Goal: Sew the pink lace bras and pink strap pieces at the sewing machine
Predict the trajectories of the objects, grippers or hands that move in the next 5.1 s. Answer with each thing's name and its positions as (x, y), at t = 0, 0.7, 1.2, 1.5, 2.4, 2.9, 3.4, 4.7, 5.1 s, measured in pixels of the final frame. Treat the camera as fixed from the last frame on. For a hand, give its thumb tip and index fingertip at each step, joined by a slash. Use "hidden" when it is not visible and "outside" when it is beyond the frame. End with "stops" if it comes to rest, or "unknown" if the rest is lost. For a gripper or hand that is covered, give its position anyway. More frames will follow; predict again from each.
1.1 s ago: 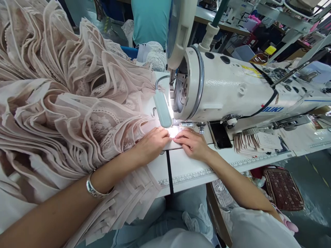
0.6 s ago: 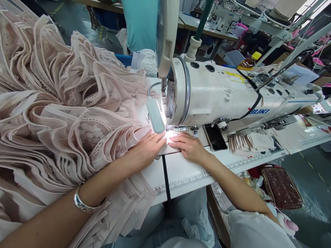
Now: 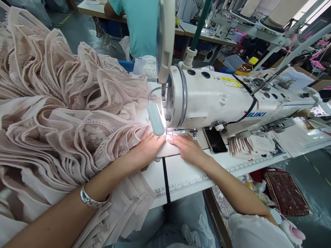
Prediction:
pink lace bra: (137, 136) (142, 127) (143, 125) (143, 122) (143, 119) (142, 119) (142, 118) hidden hidden
pink lace bra: hidden hidden hidden hidden hidden hidden hidden (127, 144) (125, 132)
left hand: (151, 149)/(166, 140) (161, 132)/(167, 130) (159, 137)/(160, 139) (162, 136)/(163, 139) (161, 136)/(161, 136) (161, 136)/(162, 135) (162, 136)/(162, 136) (111, 232)/(121, 239) (140, 160)/(158, 150)
right hand: (182, 145)/(168, 142) (181, 141)/(170, 138) (180, 140)/(173, 140) (182, 141)/(171, 137) (175, 142)/(170, 135) (177, 141)/(169, 135) (177, 141)/(170, 137) (176, 148)/(175, 147) (215, 147)/(213, 148)

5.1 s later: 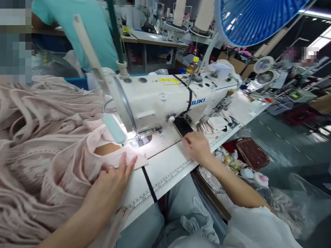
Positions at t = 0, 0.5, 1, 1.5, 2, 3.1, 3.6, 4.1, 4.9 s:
pink lace bra: (90, 153) (91, 147) (90, 155) (100, 151) (98, 153) (106, 156) (105, 156) (104, 155) (103, 154)
pink strap piece: hidden hidden (195, 132) (149, 148) (147, 149) (148, 148) (147, 149) (149, 148) (149, 148)
left hand: (117, 174)/(136, 158) (123, 161)/(136, 152) (135, 161)/(147, 153) (133, 157)/(140, 147) (134, 161)/(142, 149) (141, 161)/(148, 150) (142, 157)/(147, 153) (142, 157)/(148, 147) (140, 154)/(146, 144)
right hand: (184, 137)/(184, 138) (213, 124)/(213, 122) (201, 127)/(198, 128) (156, 148)/(155, 146) (154, 145)/(153, 148) (149, 143)/(147, 147) (152, 146)/(142, 147) (159, 143)/(143, 143) (153, 143)/(142, 142)

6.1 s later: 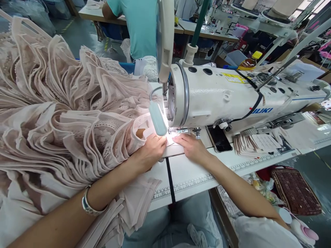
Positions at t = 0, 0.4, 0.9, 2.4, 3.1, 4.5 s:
pink lace bra: (134, 134) (135, 132) (135, 134) (136, 131) (138, 128) (142, 121)
left hand: (158, 146)/(165, 144) (164, 146)/(171, 145) (164, 146)/(165, 149) (152, 148)/(167, 143) (165, 138)/(170, 137) (167, 141)/(166, 136)

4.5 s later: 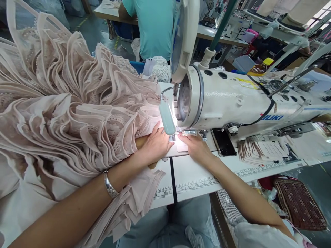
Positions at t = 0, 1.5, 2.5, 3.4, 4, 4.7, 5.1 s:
pink lace bra: (149, 120) (148, 115) (148, 113) (145, 116) (145, 112) stops
left hand: (172, 141)/(171, 136) (168, 135)/(168, 134) (172, 128)/(167, 128) (176, 135)/(170, 134) (164, 130)/(165, 128) (163, 127)/(166, 122) unknown
right hand: (191, 144)/(177, 136) (187, 141)/(176, 136) (187, 140)/(177, 134) (186, 140)/(177, 134) (187, 142)/(178, 135) (185, 141)/(177, 135) (185, 141)/(177, 136)

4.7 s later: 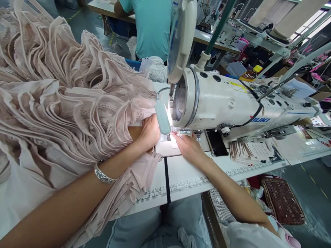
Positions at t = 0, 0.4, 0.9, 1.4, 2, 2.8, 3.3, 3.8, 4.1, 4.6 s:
pink lace bra: hidden hidden hidden (124, 152) (133, 149) (133, 148) (131, 139) (127, 141) (131, 138) (128, 140)
pink strap piece: hidden hidden hidden hidden hidden hidden hidden hidden (219, 156) (182, 153)
right hand: (180, 141)/(172, 135) (179, 141)/(172, 136) (185, 139)/(177, 137) (137, 177)/(140, 166) (178, 151)/(179, 153) (167, 162)/(163, 155) (251, 148)/(256, 145) (256, 146)/(252, 147) (235, 151)/(227, 153) (184, 147)/(184, 149)

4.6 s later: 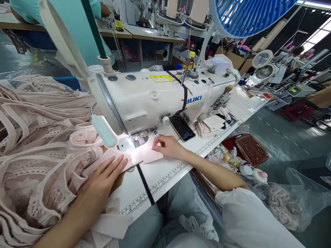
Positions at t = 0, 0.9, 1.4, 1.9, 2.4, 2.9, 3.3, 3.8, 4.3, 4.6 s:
pink lace bra: (83, 169) (89, 153) (89, 150) (94, 150) (97, 148) (103, 151) (102, 151) (104, 152) (103, 149) (102, 148)
pink strap piece: (152, 153) (150, 148) (148, 149) (148, 150) (140, 150) (143, 150) (144, 150) (142, 150) (146, 148) (146, 148)
left hand: (109, 176)/(126, 161) (124, 162)/(133, 151) (121, 163)/(133, 150) (136, 168)/(147, 156) (126, 162)/(137, 150) (132, 165)/(143, 153) (134, 162)/(143, 151) (137, 160)/(143, 158) (137, 158)/(144, 149) (136, 158)/(144, 149)
right hand: (152, 146)/(153, 149) (157, 137)/(163, 130) (155, 139)/(160, 130) (155, 145)/(154, 145) (145, 145)/(145, 147) (144, 143)/(145, 147) (144, 144)/(142, 147) (146, 147)/(137, 147) (155, 143)/(141, 143) (155, 143)/(140, 143)

